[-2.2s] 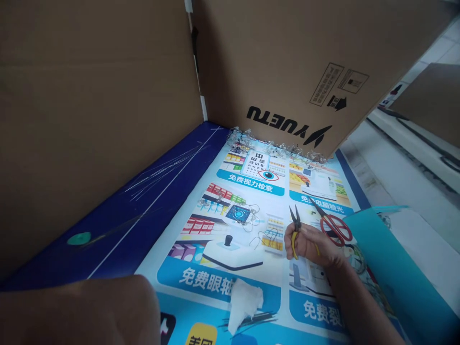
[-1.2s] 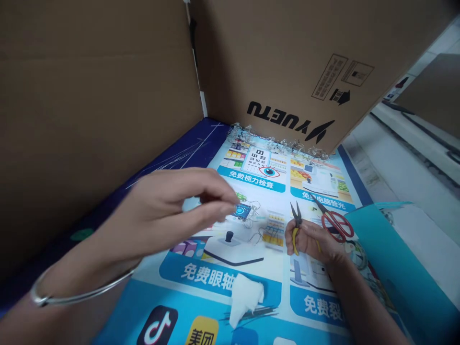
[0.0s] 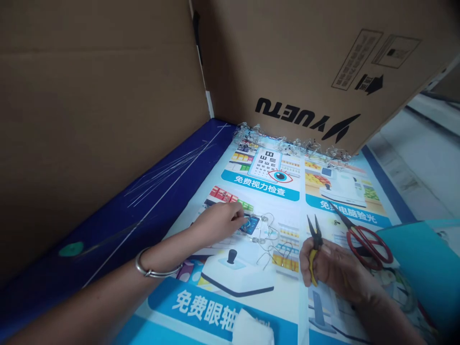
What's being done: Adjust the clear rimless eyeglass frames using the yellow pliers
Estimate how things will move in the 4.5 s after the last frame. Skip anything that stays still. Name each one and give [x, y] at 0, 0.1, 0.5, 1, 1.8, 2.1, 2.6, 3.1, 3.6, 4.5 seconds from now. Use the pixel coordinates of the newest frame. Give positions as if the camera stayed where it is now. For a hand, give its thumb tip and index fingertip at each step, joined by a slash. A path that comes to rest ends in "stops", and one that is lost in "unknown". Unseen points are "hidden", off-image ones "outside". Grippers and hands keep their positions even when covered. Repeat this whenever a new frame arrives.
yellow-handled pliers: [316, 246] [316, 246] [317, 247] [308, 234] [280, 231] [280, 236] [281, 242] [288, 232] [289, 238] [290, 232]
clear beaded wire frame: [263, 238] [263, 238] [265, 238] [262, 239] [260, 248] [260, 252] [265, 260] [265, 262] [265, 256] [264, 256]
left hand: [244, 218]/[240, 221] [244, 219]/[240, 219] [248, 232]/[248, 229] [247, 223]/[246, 207] [255, 226]/[252, 230] [258, 227]/[253, 230] [260, 235]/[255, 237] [261, 235]/[256, 236] [260, 233]/[255, 235] [256, 226]/[258, 234]
right hand: [321, 245]/[308, 253] [320, 245]/[307, 253] [321, 246]/[309, 253] [303, 238]/[303, 228] [273, 239]/[271, 232] [272, 243]/[270, 232] [278, 251]/[268, 243] [280, 250]/[273, 233] [271, 248]/[270, 232] [273, 245]/[274, 228]

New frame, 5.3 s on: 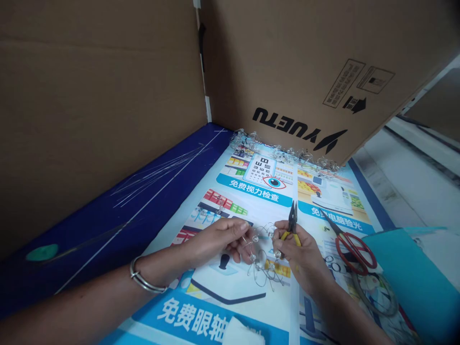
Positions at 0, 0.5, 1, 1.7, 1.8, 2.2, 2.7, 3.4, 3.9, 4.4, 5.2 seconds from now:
yellow-handled pliers: [292, 229] [292, 230] [292, 229] [291, 233] [291, 233] [291, 234] [291, 235] [288, 235] [282, 237] stops
clear beaded wire frame: [264, 254] [264, 254] [264, 253] [260, 251] [260, 251] [261, 251] [262, 252] [255, 250] [248, 251] stops
left hand: [249, 222]/[255, 239] [248, 223]/[254, 239] [250, 225]/[252, 239] [249, 224]/[245, 239] [250, 224]/[246, 237] [250, 225]/[244, 242] [252, 229]/[245, 242] [243, 219]/[245, 224] [240, 216]/[239, 220] [239, 216]/[240, 221] [239, 215]/[243, 222]
right hand: [278, 240]/[279, 225] [277, 241]/[279, 225] [277, 240]/[279, 224] [272, 241]/[277, 227] [272, 241]/[277, 227] [273, 242]/[277, 228] [274, 244]/[278, 229] [268, 244]/[272, 228] [264, 248]/[269, 234] [264, 247]/[269, 234] [267, 246]/[271, 235]

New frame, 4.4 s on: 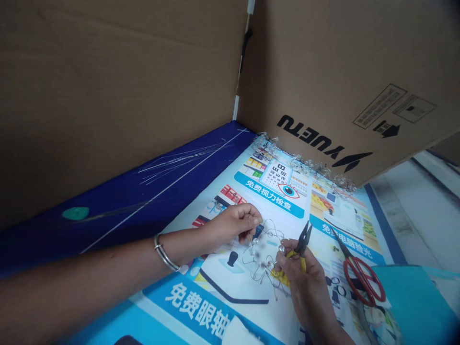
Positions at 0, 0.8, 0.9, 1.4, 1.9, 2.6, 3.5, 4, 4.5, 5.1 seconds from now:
yellow-handled pliers: [300, 249] [301, 248] [302, 249] [303, 248] [300, 245] [293, 234] [304, 279] [300, 277] [314, 280] [300, 308]
clear beaded wire frame: [265, 256] [266, 254] [268, 254] [269, 254] [269, 258] [265, 253] [258, 261] [257, 264] [256, 264] [260, 276]
left hand: [262, 219]/[260, 224] [262, 218]/[262, 225] [262, 219]/[263, 226] [264, 221]/[263, 226] [270, 239]/[268, 232] [257, 231]/[254, 228] [246, 237]/[238, 224] [247, 240]/[236, 227] [250, 245]/[232, 236] [224, 280]/[230, 290]
right hand: [281, 255]/[285, 243] [285, 255]/[288, 244] [285, 253]/[288, 244] [286, 254]/[289, 243] [283, 253]/[286, 241] [286, 238]/[284, 229] [304, 288]/[308, 284] [314, 287]/[301, 278] [325, 290]/[322, 290] [304, 320]/[305, 318]

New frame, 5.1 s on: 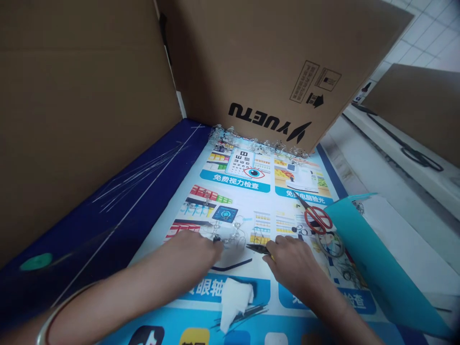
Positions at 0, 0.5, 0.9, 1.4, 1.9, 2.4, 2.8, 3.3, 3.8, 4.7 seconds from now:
yellow-handled pliers: [266, 250] [264, 256] [265, 255] [258, 247] [251, 247] [245, 249] [260, 252] [253, 253] [256, 255] [267, 268]
left hand: [202, 253]/[211, 259] [212, 277]/[240, 254] [212, 276]/[239, 257] [216, 272]/[234, 265] [216, 276]/[235, 263] [216, 276]/[234, 259] [216, 283]/[240, 259] [217, 284]/[235, 271] [222, 287]/[240, 261] [243, 256]/[237, 277]
right hand: [268, 256]/[271, 255] [265, 262]/[269, 260] [263, 260]/[269, 260] [257, 251]/[268, 255] [251, 251]/[261, 251] [250, 257]/[254, 254] [260, 260]/[271, 259] [253, 259]/[260, 257] [255, 259]/[261, 260] [266, 271]/[280, 278]

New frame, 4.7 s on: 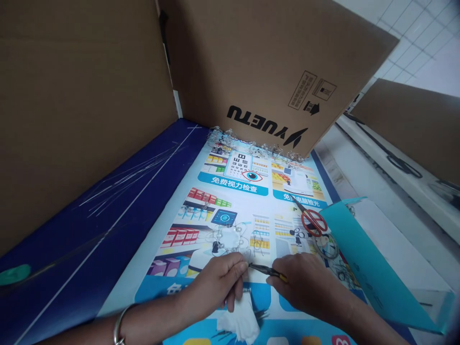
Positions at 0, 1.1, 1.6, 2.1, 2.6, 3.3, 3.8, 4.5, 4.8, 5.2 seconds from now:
yellow-handled pliers: [272, 272] [256, 254] [260, 257] [266, 246] [259, 214] [255, 222] stops
clear beaded wire frame: [232, 245] [230, 234] [231, 234] [230, 233] [231, 232] [231, 236] stops
left hand: [249, 261]/[242, 282] [246, 248]/[241, 275] [248, 248]/[241, 276] [245, 245]/[247, 268] [223, 212]/[225, 215] [223, 215]/[225, 220] [226, 219]/[225, 224] [228, 216]/[223, 225] stops
right hand: [271, 275]/[284, 282] [255, 262]/[255, 264] [256, 269]/[264, 274] [260, 252]/[265, 258] [254, 216]/[255, 217] [252, 224]/[252, 221] stops

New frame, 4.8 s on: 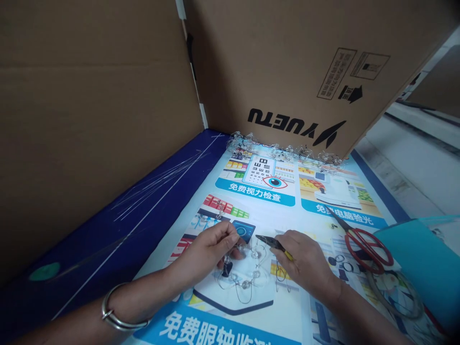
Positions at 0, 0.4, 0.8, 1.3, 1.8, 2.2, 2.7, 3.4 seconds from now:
clear beaded wire frame: [243, 269] [243, 268] [242, 265] [236, 270] [235, 273] stops

